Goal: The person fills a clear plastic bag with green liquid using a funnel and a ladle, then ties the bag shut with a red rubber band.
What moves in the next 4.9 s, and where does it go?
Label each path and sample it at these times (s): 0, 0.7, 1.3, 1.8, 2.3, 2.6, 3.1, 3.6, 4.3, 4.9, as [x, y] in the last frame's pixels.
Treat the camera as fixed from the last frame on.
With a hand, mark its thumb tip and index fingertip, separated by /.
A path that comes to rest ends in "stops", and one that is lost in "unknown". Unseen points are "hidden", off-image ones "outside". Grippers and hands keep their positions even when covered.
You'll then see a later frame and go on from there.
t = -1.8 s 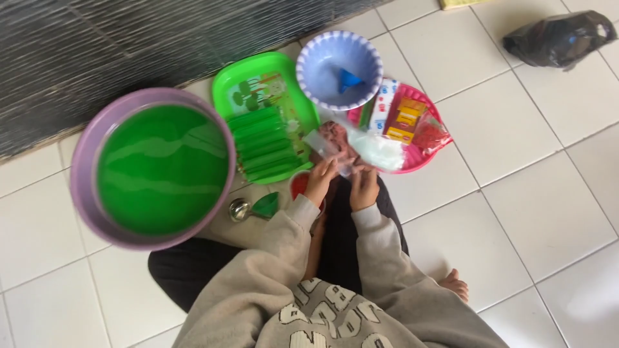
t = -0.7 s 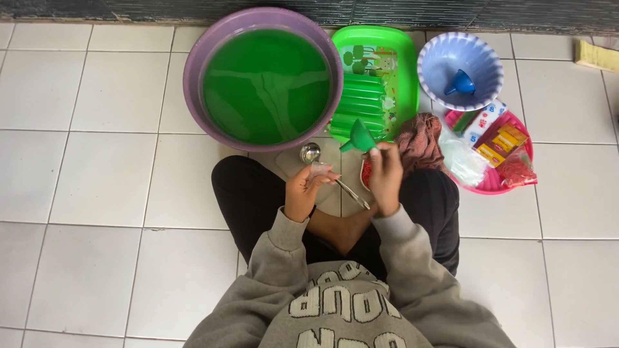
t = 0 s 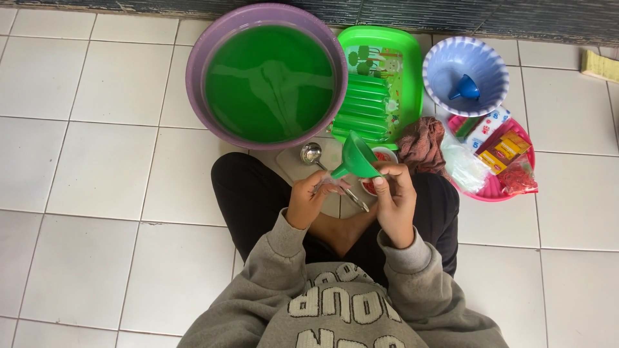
green plastic funnel: [356, 159] [333, 176] [300, 161] [288, 142] [301, 152] stops
metal ladle: [330, 173] [330, 173] [333, 177] [370, 153] [307, 99] [288, 76] hidden hidden [300, 60] hidden
left hand: [329, 179]/[343, 183] [336, 183]/[310, 158] [307, 168]/[284, 154] [296, 151]/[276, 136] [301, 156]/[290, 145] [304, 158]/[290, 150] [304, 158]/[290, 149] [302, 157]/[290, 148] stops
right hand: [379, 176]/[380, 175] [343, 195]/[339, 191] [348, 195]/[349, 188] [378, 181]/[382, 183] [334, 114]/[337, 113] [311, 81]/[313, 76] [326, 76]/[317, 65] [318, 119]/[321, 120] [315, 74]/[317, 67] [322, 107]/[328, 107]

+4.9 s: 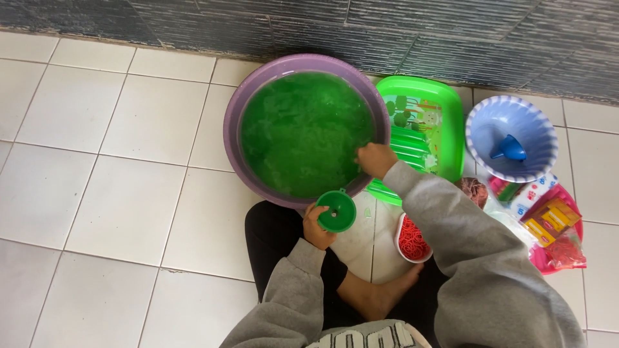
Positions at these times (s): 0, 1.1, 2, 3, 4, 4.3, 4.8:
metal ladle: hidden [331, 103] [325, 169] hidden [348, 159] [353, 162] [376, 158]
left hand: [337, 217]/[325, 209] [339, 218]/[327, 209] [337, 215]/[327, 208] [341, 218]/[328, 209] [339, 218]/[329, 205] [338, 218]/[329, 203] [338, 226]/[310, 204]
right hand: [358, 162]/[364, 161] [351, 132]/[348, 120] [335, 172]/[330, 169] [356, 135]/[353, 128] [360, 149]/[354, 148] [374, 152]/[364, 152] [417, 149]/[403, 153]

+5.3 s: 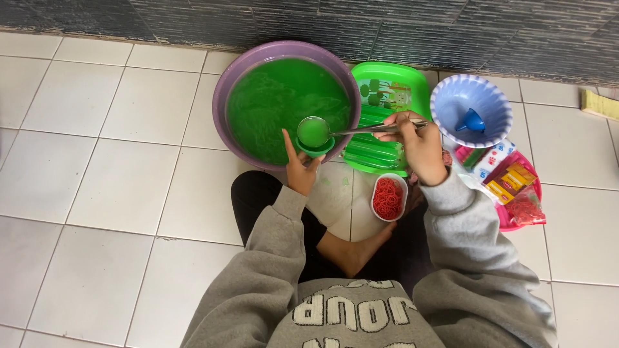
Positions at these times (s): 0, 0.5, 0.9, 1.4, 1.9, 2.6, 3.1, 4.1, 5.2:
green plastic funnel: [315, 147] [319, 139] [311, 135] [298, 138] [294, 144] [312, 148] [315, 148] [315, 146] [307, 136]
metal ladle: [356, 130] [365, 161] [368, 130] [343, 119] [348, 127] [374, 124] [382, 134] [384, 134] [391, 132]
left hand: [324, 154]/[283, 132] [314, 147]/[276, 119] [315, 145]/[275, 111] [303, 147]/[268, 117] [302, 153]/[269, 124] [321, 155]/[287, 121] [325, 154]/[286, 109] [325, 155]/[287, 109] [316, 153]/[282, 114]
right hand: [400, 116]/[386, 123] [394, 191]/[387, 191] [405, 192]/[397, 189] [351, 137]/[345, 133] [376, 124]/[375, 122] [417, 112]/[415, 108] [434, 133]/[433, 128] [435, 141]/[435, 135] [449, 177]/[459, 174]

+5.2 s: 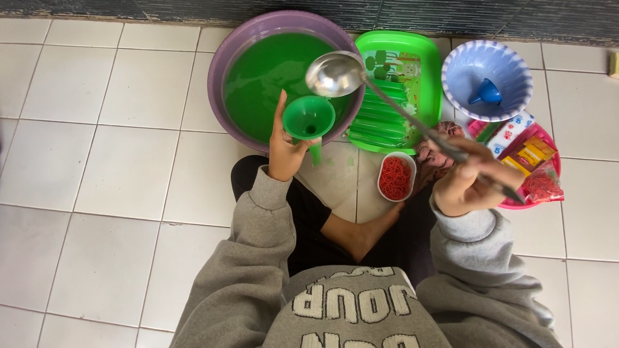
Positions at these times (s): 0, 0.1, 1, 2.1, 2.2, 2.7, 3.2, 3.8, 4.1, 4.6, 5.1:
green plastic funnel: [309, 118] [308, 124] [333, 171] [356, 161] [365, 163] stops
metal ladle: [401, 113] [418, 108] [355, 193] stops
narrow clear plastic bag: [315, 153] [317, 155] hidden [336, 174] [338, 174] [358, 177] [371, 174] [369, 179] [369, 182] [377, 205] [373, 202]
left hand: [319, 137]/[281, 95] [316, 136]/[283, 99] [320, 174]/[324, 161] [336, 163]/[329, 138] [336, 161]/[328, 135] [376, 162]/[386, 125] [373, 163]/[377, 156] [377, 167]/[378, 169] [372, 169]/[374, 174] [374, 179]/[369, 192] [376, 177]/[372, 193]
right hand: [468, 163]/[480, 159] [477, 144]/[479, 143] [357, 207]/[358, 203] [358, 168]/[361, 160] [353, 165]/[353, 158] [364, 158]/[358, 154] [369, 162]/[366, 158] [347, 188]/[368, 167] [366, 188]/[363, 174] [373, 192]/[362, 190] [378, 185]/[356, 184]

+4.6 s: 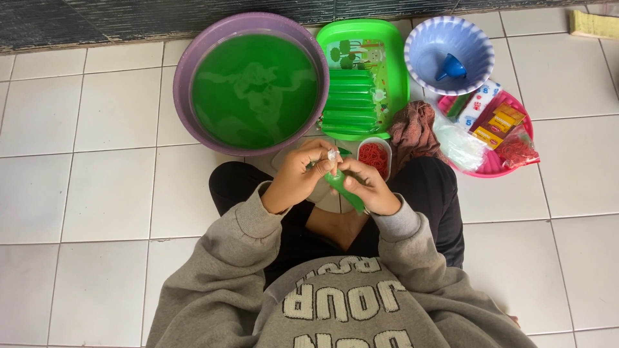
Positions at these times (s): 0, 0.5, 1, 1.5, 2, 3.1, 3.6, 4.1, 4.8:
narrow clear plastic bag: [343, 187] [341, 185] [342, 195] [342, 198] [339, 181] [346, 176] [338, 188] [330, 185] [373, 177]
left hand: [335, 161]/[333, 175] [336, 159]/[335, 175] [343, 166]/[340, 182] [346, 165]/[342, 183] [348, 154]/[349, 167] [345, 148]/[349, 159] [337, 160]/[343, 171] [322, 144]/[329, 147] [392, 141]/[381, 150]
right hand: [338, 175]/[329, 174] [345, 167]/[326, 170] [351, 179]/[327, 189] [339, 181]/[326, 192] [356, 171]/[355, 167] [358, 151]/[354, 154] [352, 156]/[347, 159] [398, 145]/[396, 159] [366, 169]/[370, 177]

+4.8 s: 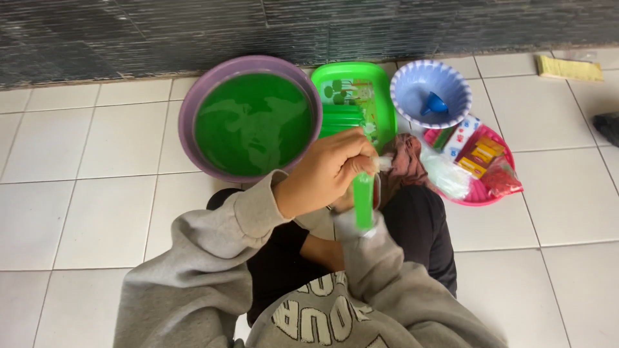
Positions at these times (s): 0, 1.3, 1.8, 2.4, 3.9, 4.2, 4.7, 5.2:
narrow clear plastic bag: [364, 196] [345, 162] [347, 188] [342, 170] [334, 183] [335, 186] stops
red rubber band: hidden hidden [349, 151] [343, 177] [338, 192] stops
left hand: [379, 164]/[371, 172] [348, 130]/[351, 146] [343, 140]/[345, 151] [340, 164]/[343, 168] [338, 181]/[340, 187] [336, 183]/[335, 176] [341, 194]/[340, 188] [337, 183]/[335, 180]
right hand: [360, 192]/[364, 199] [409, 185]/[394, 195] [389, 190]/[376, 202] [337, 188]/[335, 181] [336, 192]/[336, 192] [340, 196]/[341, 196] [336, 192]/[331, 190] [338, 194]/[338, 185]

